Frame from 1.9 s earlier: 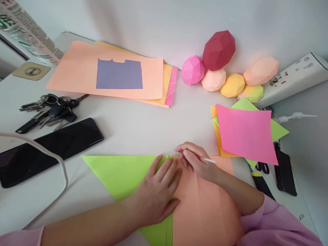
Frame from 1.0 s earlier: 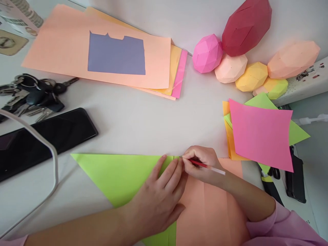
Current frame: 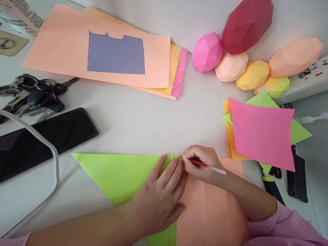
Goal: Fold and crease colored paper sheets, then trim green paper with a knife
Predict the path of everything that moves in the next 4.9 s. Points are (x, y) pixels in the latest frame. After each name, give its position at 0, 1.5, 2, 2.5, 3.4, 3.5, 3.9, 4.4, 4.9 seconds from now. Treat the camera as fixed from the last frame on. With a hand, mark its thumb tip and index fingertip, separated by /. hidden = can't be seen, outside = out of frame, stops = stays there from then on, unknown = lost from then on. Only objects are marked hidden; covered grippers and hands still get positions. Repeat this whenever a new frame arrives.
lime green paper sheet: (131, 179) outside outside outside (142, 187) (143, 188) (144, 189) (145, 191) (147, 192)
creased peach paper sheet: (210, 209) (207, 191) (206, 188) (207, 178) (209, 169) stops
thin red and white pen: (205, 165) (204, 209) (205, 206) (203, 200) (207, 190) (206, 191) (206, 191) (206, 193) (207, 195)
right hand: (187, 160)/(187, 165) (193, 196)/(186, 184) (193, 195)/(188, 185) (189, 201)/(188, 177) (194, 192)/(193, 168) (193, 193)/(193, 169) (193, 194)/(191, 170) (193, 196)/(192, 172) (193, 197)/(192, 172)

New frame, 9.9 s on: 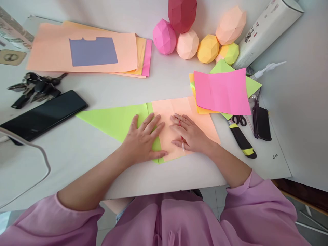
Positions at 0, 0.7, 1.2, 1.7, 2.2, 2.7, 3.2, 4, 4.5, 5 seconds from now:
thin red and white pen: (182, 142) (182, 142) (182, 142) (183, 143) (183, 143) (183, 143) (183, 142) (188, 171) (182, 168) (183, 168)
right hand: (171, 142)/(169, 129) (171, 142)/(169, 129) (171, 142)/(170, 129) (171, 142)/(169, 130) (171, 142)/(169, 129) (171, 141)/(170, 129) (172, 141)/(170, 129) (172, 168)/(168, 171) (171, 165)/(173, 168) (170, 166)/(173, 167)

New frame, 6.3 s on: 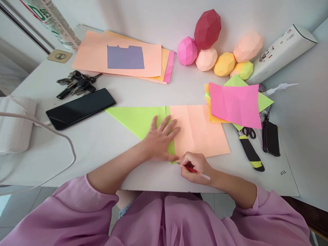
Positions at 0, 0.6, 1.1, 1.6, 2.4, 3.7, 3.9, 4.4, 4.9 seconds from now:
lime green paper sheet: (143, 122) (145, 122) (160, 132) (161, 135) (172, 141) (172, 148) (173, 148) (172, 147) (172, 143)
creased peach paper sheet: (198, 131) (198, 131) (193, 133) (195, 135) (262, 113) (265, 119) stops
thin red and white pen: (194, 171) (208, 158) (212, 145) (220, 157) (243, 129) (191, 158) (194, 151) (190, 149) (190, 151)
left hand: (180, 157)/(179, 128) (178, 147)/(179, 129) (159, 118)/(158, 106) (159, 120)/(154, 108) (166, 126)/(163, 114) (171, 125)/(172, 118) (173, 127)/(173, 119) (171, 124)/(172, 117) (146, 117)/(152, 127)
right hand: (183, 168)/(187, 169) (195, 149)/(193, 150) (202, 157)/(199, 132) (209, 155)/(205, 156) (242, 129)/(236, 123) (184, 154)/(179, 150) (189, 150)/(182, 144) (185, 156)/(181, 144) (182, 160)/(183, 142)

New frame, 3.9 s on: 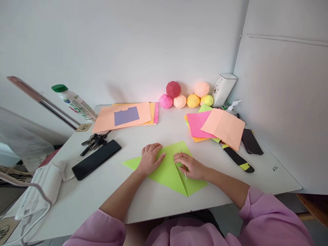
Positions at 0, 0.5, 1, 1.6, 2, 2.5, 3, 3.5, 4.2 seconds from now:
lime green paper sheet: (168, 171) (167, 171) (169, 168) (169, 176) (174, 181) (177, 184) (173, 183) stops
creased peach paper sheet: (224, 127) (224, 127) (224, 127) (224, 127) (224, 127) (227, 127) (226, 124) (226, 123) (202, 128)
thin red and white pen: (184, 168) (182, 168) (183, 170) (186, 170) (203, 169) (224, 146) (228, 141) (227, 141) (219, 160)
left hand: (164, 153)/(164, 147) (162, 151)/(163, 146) (140, 150)/(148, 157) (162, 171)/(154, 153) (168, 179)/(159, 157) (169, 174)/(161, 157) (162, 175)/(159, 158) stops
right hand: (181, 169)/(173, 165) (180, 176)/(174, 166) (178, 180)/(176, 164) (179, 176)/(180, 164) (195, 169)/(194, 164) (225, 142)/(220, 139) (229, 139)/(227, 141) (231, 140)/(224, 136) (218, 150)/(210, 150)

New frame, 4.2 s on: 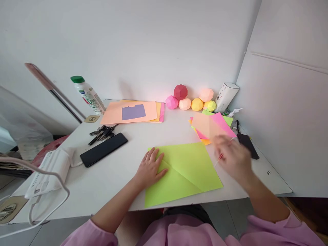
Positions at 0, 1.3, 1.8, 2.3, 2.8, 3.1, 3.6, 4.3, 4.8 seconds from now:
lime green paper sheet: (180, 173) (204, 172) stops
creased peach paper sheet: (208, 128) (173, 175) (170, 178) (172, 175) (173, 172) (169, 174) (170, 175) (181, 175) (180, 175)
thin red and white pen: (220, 158) (193, 150) (193, 149) (193, 148) (189, 153) (187, 156) (186, 156) (213, 154) (177, 167)
left hand: (166, 169)/(163, 155) (156, 160)/(159, 153) stops
right hand: (220, 149)/(213, 149) (188, 148)/(189, 145) (186, 152)/(187, 151) (188, 151)/(186, 146) (191, 151)/(178, 152) (183, 161)/(180, 152) (181, 160)/(183, 149) (202, 162)/(206, 151) (173, 170)/(171, 159)

